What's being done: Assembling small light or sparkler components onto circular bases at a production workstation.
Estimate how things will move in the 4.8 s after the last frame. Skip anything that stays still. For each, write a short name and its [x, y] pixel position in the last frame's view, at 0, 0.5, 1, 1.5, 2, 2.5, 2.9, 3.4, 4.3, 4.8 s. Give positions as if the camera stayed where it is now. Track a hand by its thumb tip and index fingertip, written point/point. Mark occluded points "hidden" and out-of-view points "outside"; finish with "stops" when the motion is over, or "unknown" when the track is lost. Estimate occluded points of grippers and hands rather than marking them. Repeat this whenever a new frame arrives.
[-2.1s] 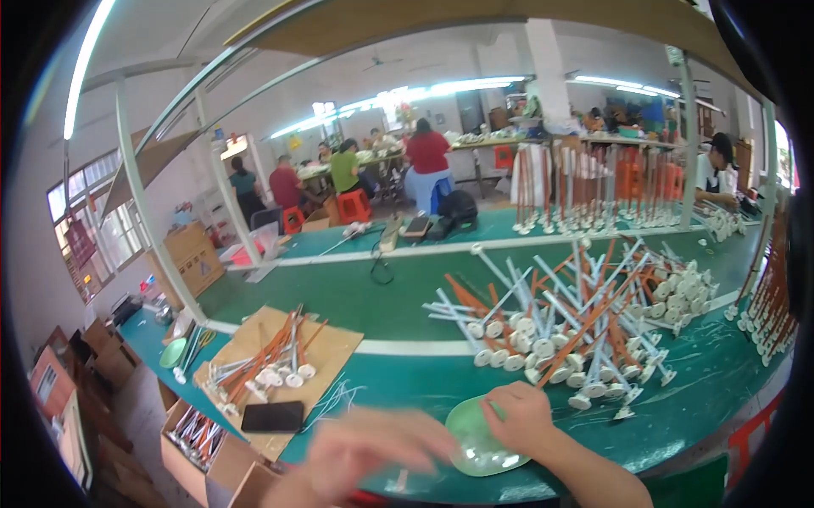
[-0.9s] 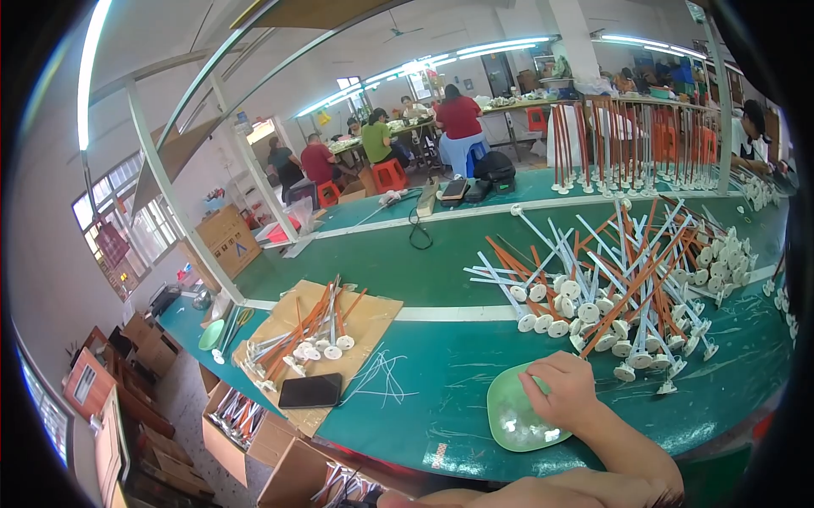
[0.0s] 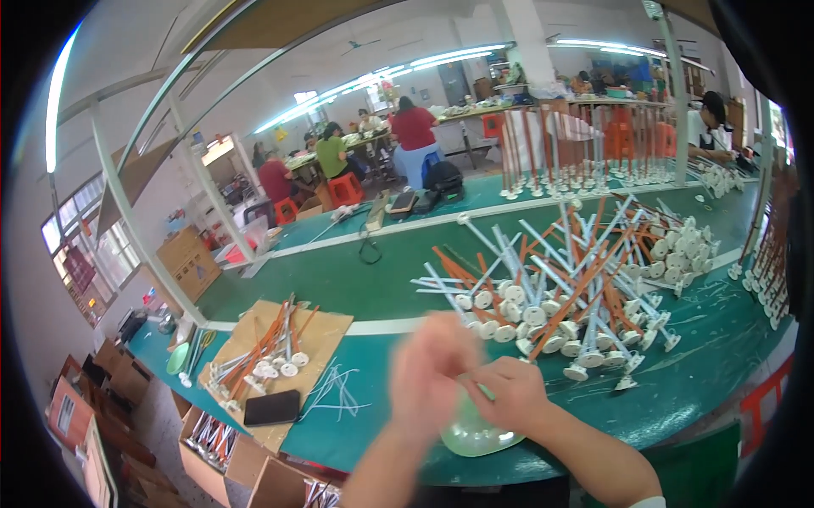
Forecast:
LED strip with round white base: [575, 296] [577, 290] [569, 297] [469, 324] [434, 312] [395, 301] [406, 317] [426, 333] [430, 332] [396, 342]
left hand: [416, 340]/[442, 359] [521, 331]/[533, 308] [516, 375]/[525, 340] [456, 385]/[467, 368] [467, 400]/[475, 374] [454, 373]/[459, 349] [464, 380]/[468, 358] [465, 391]/[464, 368] [456, 391]/[450, 365] [449, 397]/[453, 359]
right hand: [477, 385]/[481, 385] [447, 412]/[457, 411] [472, 395]/[482, 397] [467, 398]/[467, 380] [475, 392]/[472, 381] [481, 391]/[475, 376] [478, 416]/[477, 409] [478, 390]/[482, 377] [470, 391]/[468, 383] [476, 392]/[470, 382]

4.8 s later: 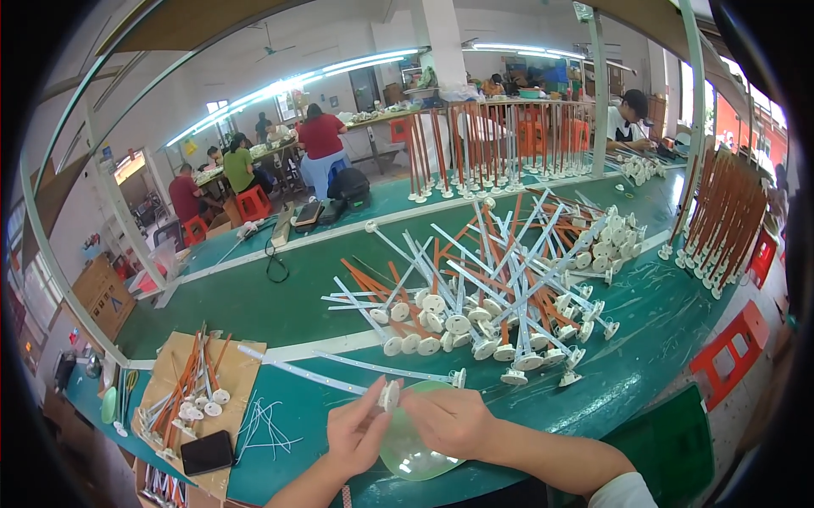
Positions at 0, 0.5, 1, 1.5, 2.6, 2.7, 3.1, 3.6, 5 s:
LED strip with round white base: [318, 377] [314, 362] [228, 341] [152, 383] hidden hidden hidden hidden hidden
LED strip with round white base: [385, 370] [385, 370] [385, 370] [385, 370] [385, 370] [397, 362] [384, 335] [357, 340] [333, 353]
light green plastic dish: [424, 432] [424, 432] [432, 415] [404, 427] [390, 444] stops
left hand: [387, 418]/[382, 379] [383, 409]/[377, 369] [247, 404]/[244, 394] [164, 422]/[166, 414] [359, 383]/[362, 375] [362, 388]/[367, 382] [370, 402]/[366, 378] [397, 422]/[395, 400] [381, 405]/[383, 387]
right hand: [415, 411]/[406, 402] [404, 407]/[398, 391] [448, 377]/[457, 375] [439, 390]/[449, 392] [432, 399]/[440, 401] [429, 396]/[439, 397] [427, 376]/[432, 370] [394, 423]/[386, 404] [415, 454]/[407, 451]

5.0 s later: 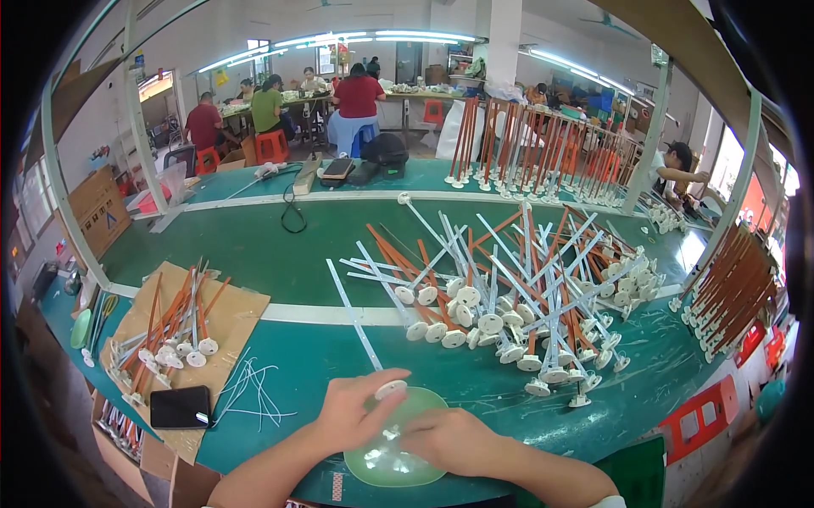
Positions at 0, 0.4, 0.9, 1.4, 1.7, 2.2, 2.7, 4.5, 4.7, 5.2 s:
LED strip with round white base: [359, 328] [382, 347] [391, 344] [393, 341] [397, 348] [403, 347] [411, 350] [355, 377] [310, 356] [148, 309]
left hand: [397, 393]/[402, 374] [406, 424]/[407, 401] [400, 421]/[401, 403] [399, 416]/[397, 400] [393, 418]/[392, 403] [399, 423]/[401, 407] [395, 419]/[403, 398] [386, 422]/[394, 390] [398, 408]/[407, 379] [159, 336]/[158, 337]
right hand: [416, 449]/[408, 444] [419, 428]/[413, 422] [420, 421]/[408, 415] [421, 418]/[414, 409] [416, 421]/[406, 412] [420, 416]/[413, 405] [430, 415]/[418, 401] [421, 423]/[411, 413] [425, 425]/[419, 418] [411, 419]/[415, 419]

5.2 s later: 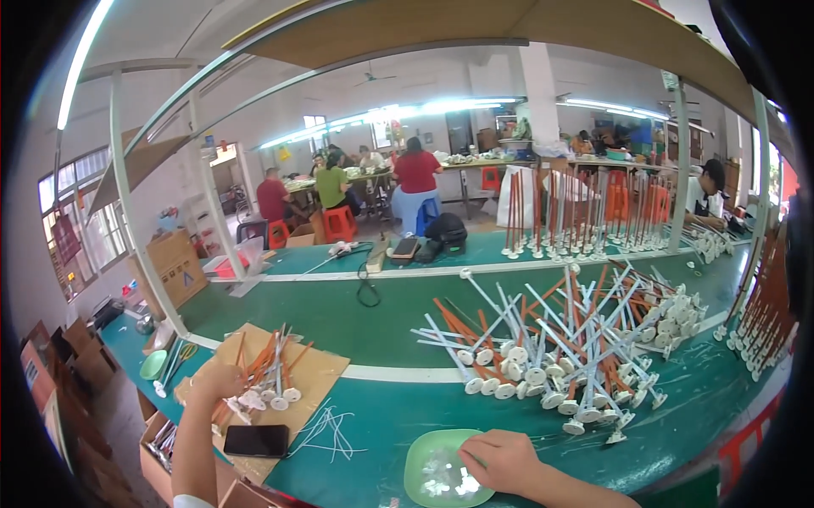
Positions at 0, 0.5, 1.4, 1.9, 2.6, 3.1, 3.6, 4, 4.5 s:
LED strip with round white base: [448, 348] [448, 348] [449, 400] [450, 379] [423, 384] [431, 398] [428, 396] [414, 407] [390, 418]
left hand: [244, 381]/[242, 382] [466, 400]/[465, 379] [457, 460]/[462, 443] [455, 458]/[460, 440] [450, 435]/[458, 422] [454, 452]/[457, 435] [449, 450]/[444, 435] [445, 455]/[459, 418] [448, 462]/[456, 429]
right hand: [464, 454]/[467, 453] [474, 446]/[475, 444] [471, 450]/[463, 441] [477, 450]/[469, 443] [466, 482]/[462, 477] [464, 460]/[466, 450] [463, 455]/[464, 449] [480, 453]/[474, 447] [472, 467]/[470, 447]

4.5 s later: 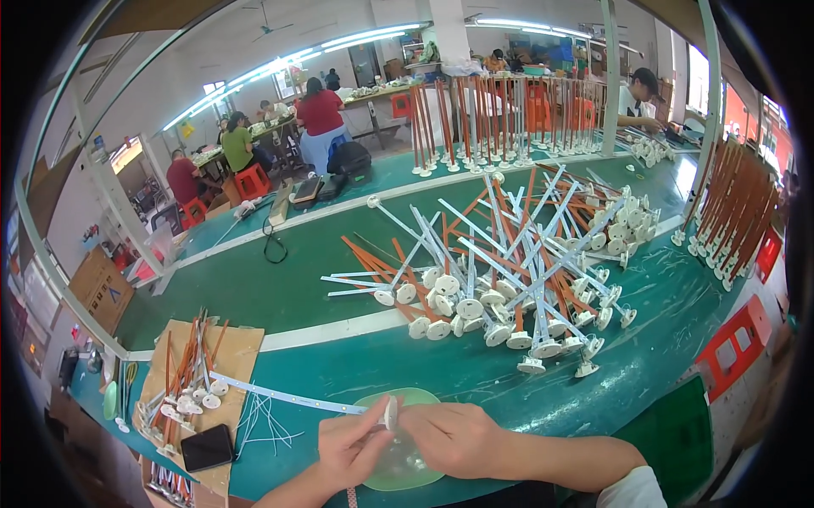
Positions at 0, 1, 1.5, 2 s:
LED strip with round white base: [303, 400] [300, 418] [305, 423] [308, 389]
left hand: [390, 433]/[385, 395] [384, 437]/[378, 400] [392, 447]/[380, 409] [370, 419]/[366, 383]

